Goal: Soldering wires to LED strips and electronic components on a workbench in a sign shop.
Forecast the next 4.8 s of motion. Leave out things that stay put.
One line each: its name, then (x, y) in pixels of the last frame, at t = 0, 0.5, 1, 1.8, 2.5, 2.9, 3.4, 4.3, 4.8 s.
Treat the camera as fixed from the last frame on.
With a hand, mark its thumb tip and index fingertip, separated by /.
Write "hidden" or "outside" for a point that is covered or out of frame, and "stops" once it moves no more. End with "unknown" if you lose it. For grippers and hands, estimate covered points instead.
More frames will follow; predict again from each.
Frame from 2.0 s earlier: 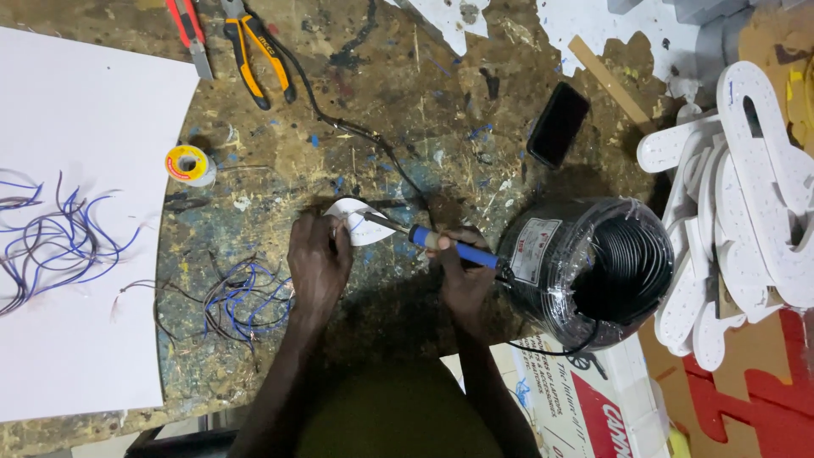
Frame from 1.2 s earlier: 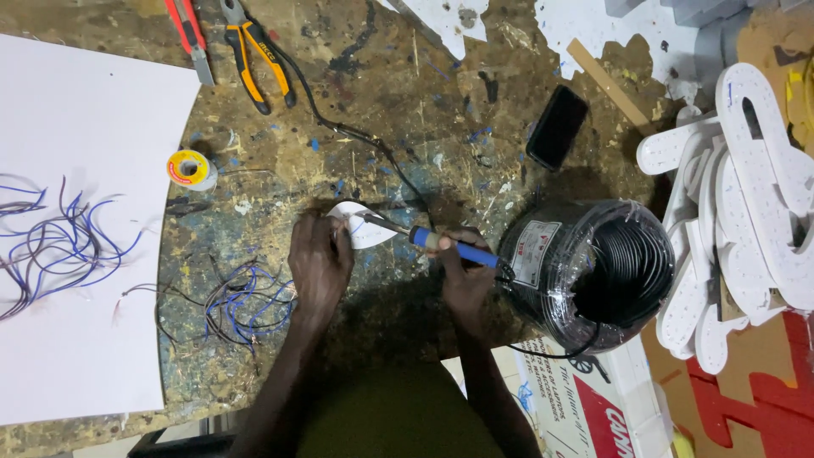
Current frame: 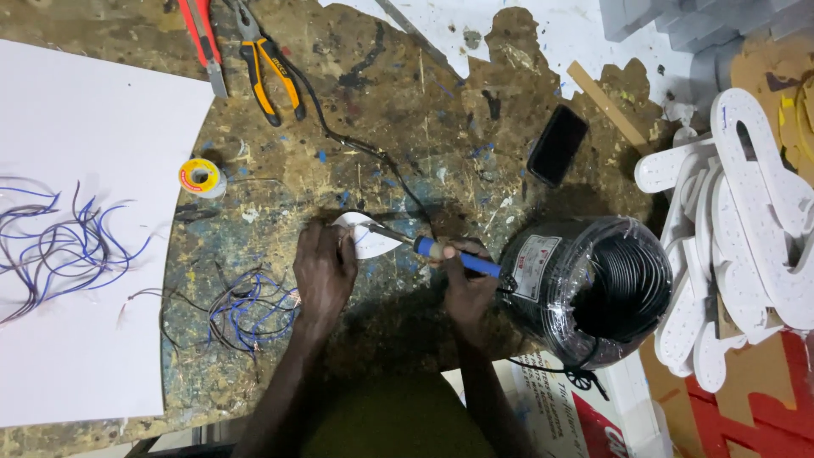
blue-handled soldering iron: (439, 251) (437, 249) (437, 248) (465, 222) (436, 223) (436, 224) (443, 229) (444, 229) (427, 226)
small bunch of blue and black wires: (254, 310) (254, 310) (254, 310) (254, 310) (254, 310) (254, 310) (278, 319) (235, 316) (235, 316)
left hand: (343, 235)/(342, 238) (348, 232)/(343, 235) (344, 232)/(343, 236) (318, 232)/(315, 240) (317, 237)/(289, 211) (266, 272)/(268, 266) (282, 287)/(278, 272) (260, 248)/(267, 245) (327, 236)/(330, 224)
right hand: (450, 246)/(455, 245) (448, 245)/(452, 243) (453, 246)/(457, 244) (481, 222)/(481, 223) (456, 225)/(448, 223) (456, 223)/(445, 221) (464, 231)/(455, 230) (466, 230)/(452, 221) (449, 223)/(435, 217)

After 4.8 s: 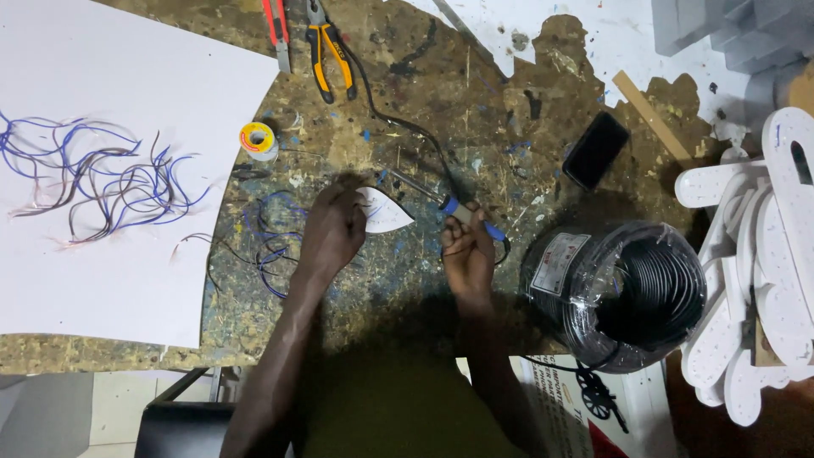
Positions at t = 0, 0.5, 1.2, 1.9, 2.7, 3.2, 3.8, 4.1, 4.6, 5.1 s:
blue-handled soldering iron: (460, 212) (460, 217) (457, 210) (361, 167) (378, 196) (376, 204) (372, 205) (373, 205) (371, 206) (378, 201)
left hand: (366, 206)/(370, 196) (360, 207)/(363, 198) (354, 208)/(356, 196) (271, 228)/(276, 219) (288, 228)/(290, 215) (289, 224)/(292, 213) stops
right hand: (482, 211)/(468, 205) (477, 218)/(469, 214) (476, 209)/(472, 209) (378, 157)/(375, 155) (395, 183)/(388, 191) (393, 197)/(390, 198) (388, 197)/(387, 195) (389, 197)/(388, 195) (389, 196)/(384, 195) (394, 191)/(389, 193)

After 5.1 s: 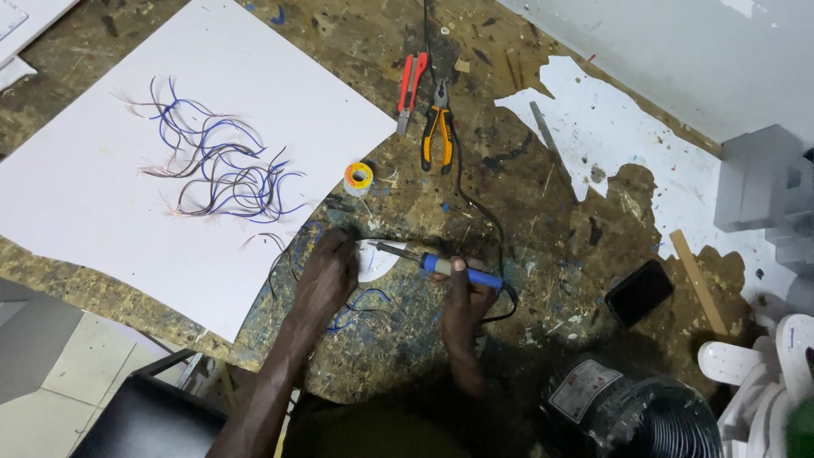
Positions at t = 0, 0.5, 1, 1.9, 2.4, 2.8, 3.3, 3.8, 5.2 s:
blue-handled soldering iron: (440, 266) (443, 267) (474, 281) (500, 281) (478, 270) (465, 271) (450, 258) (467, 266) (416, 244)
small bunch of blue and black wires: (356, 305) (356, 305) (356, 305) (356, 305) (356, 305) (271, 287) (299, 332) stops
left hand: (356, 254)/(362, 249) (360, 254)/(363, 247) (368, 247)/(374, 239) (393, 269)/(400, 254) (368, 275)/(375, 275) (288, 221)/(289, 218) (316, 261)/(317, 254) (347, 228)/(339, 225) (389, 276)/(393, 265)
right hand: (459, 263)/(452, 262) (461, 266)/(456, 261) (494, 279)/(486, 278) (523, 281)/(510, 277) (500, 274)/(487, 272) (487, 276)/(475, 269) (474, 257)/(461, 253) (490, 265)/(477, 259) (406, 258)/(419, 243)

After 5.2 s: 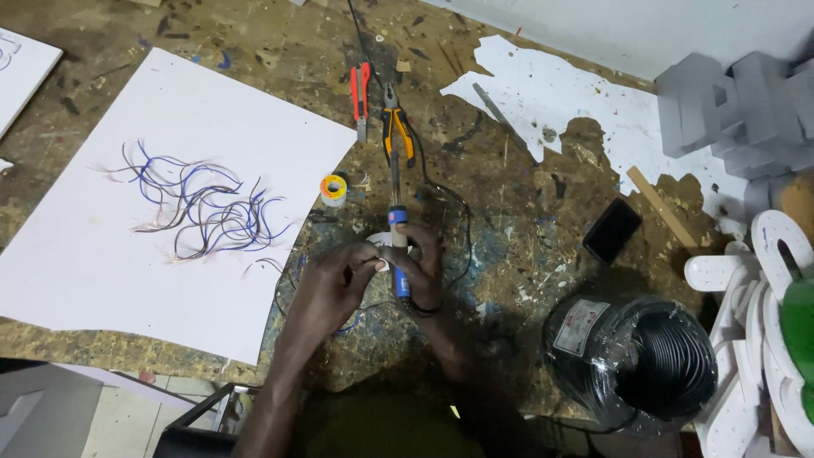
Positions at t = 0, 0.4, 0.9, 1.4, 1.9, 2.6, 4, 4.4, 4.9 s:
blue-handled soldering iron: (398, 232) (411, 230) (411, 237) (461, 242) (457, 260) (458, 247) (468, 248) (460, 235) (415, 238)
left hand: (380, 262)/(380, 252) (383, 263)/(391, 256) (392, 264)/(401, 258) (370, 247)/(375, 240) (365, 251)/(366, 246) (380, 251)/(381, 243) (361, 241)/(360, 240) (323, 238)/(325, 236) (403, 259)/(406, 256)
right hand: (392, 246)/(400, 230) (393, 252)/(407, 235) (409, 252)/(423, 231) (460, 251)/(457, 244) (469, 267)/(464, 262) (476, 245)/(466, 242) (488, 242)/(476, 239) (473, 243)/(470, 235) (414, 262)/(408, 257)

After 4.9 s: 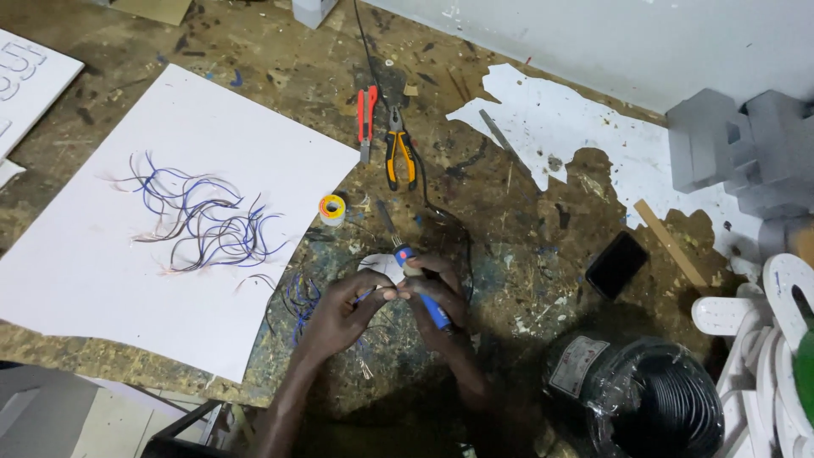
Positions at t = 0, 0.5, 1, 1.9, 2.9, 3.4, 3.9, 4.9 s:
blue-handled soldering iron: (410, 265) (418, 259) (402, 260) (448, 281) stops
left hand: (396, 286)/(400, 283) (274, 257)/(271, 245) (378, 283)/(387, 273) (374, 266)/(372, 269) (381, 267)/(381, 266) stops
right hand: (407, 289)/(401, 284) (412, 279)/(413, 284) (399, 281)/(403, 279) (457, 281)/(458, 278) stops

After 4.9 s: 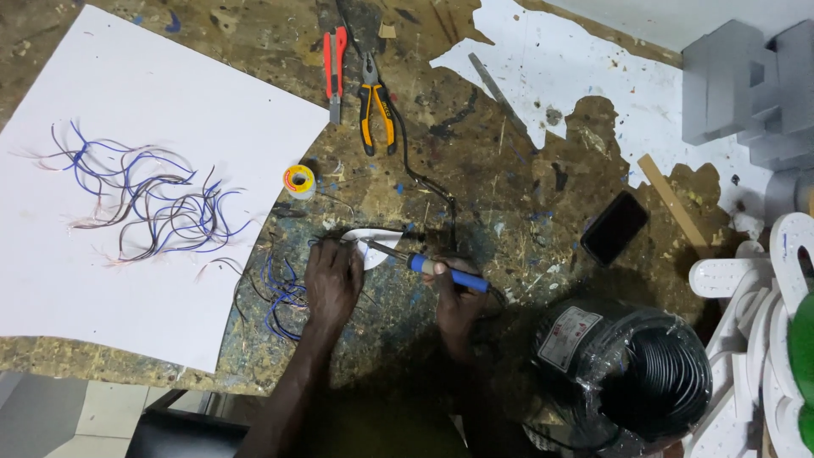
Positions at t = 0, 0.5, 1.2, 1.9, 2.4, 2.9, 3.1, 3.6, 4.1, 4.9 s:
blue-handled soldering iron: (429, 267) (434, 267) (461, 269) (452, 251) (414, 240) (445, 248) (446, 251) (440, 242) (437, 226) (349, 212)
white leaf-shaped LED sign piece: (374, 248) (374, 248) (374, 248) (374, 248) (374, 248) (374, 248) (374, 248) (374, 248) (360, 237) (270, 223)
left hand: (355, 249)/(353, 249) (355, 249)/(352, 249) (360, 247)/(358, 243) (363, 249)/(360, 233) (269, 250)/(260, 250) (170, 196)/(172, 199) (221, 199)/(223, 200) (322, 246)/(324, 238) (365, 257)/(345, 207) (288, 255)/(223, 193)
right hand: (440, 264)/(437, 260) (447, 264)/(444, 263) (477, 270)/(478, 273) (469, 249)/(463, 246) (432, 237)/(423, 233) (466, 249)/(456, 243) (467, 253)/(456, 248) (464, 244)/(453, 236) (465, 229)/(445, 236) (343, 245)/(338, 233)

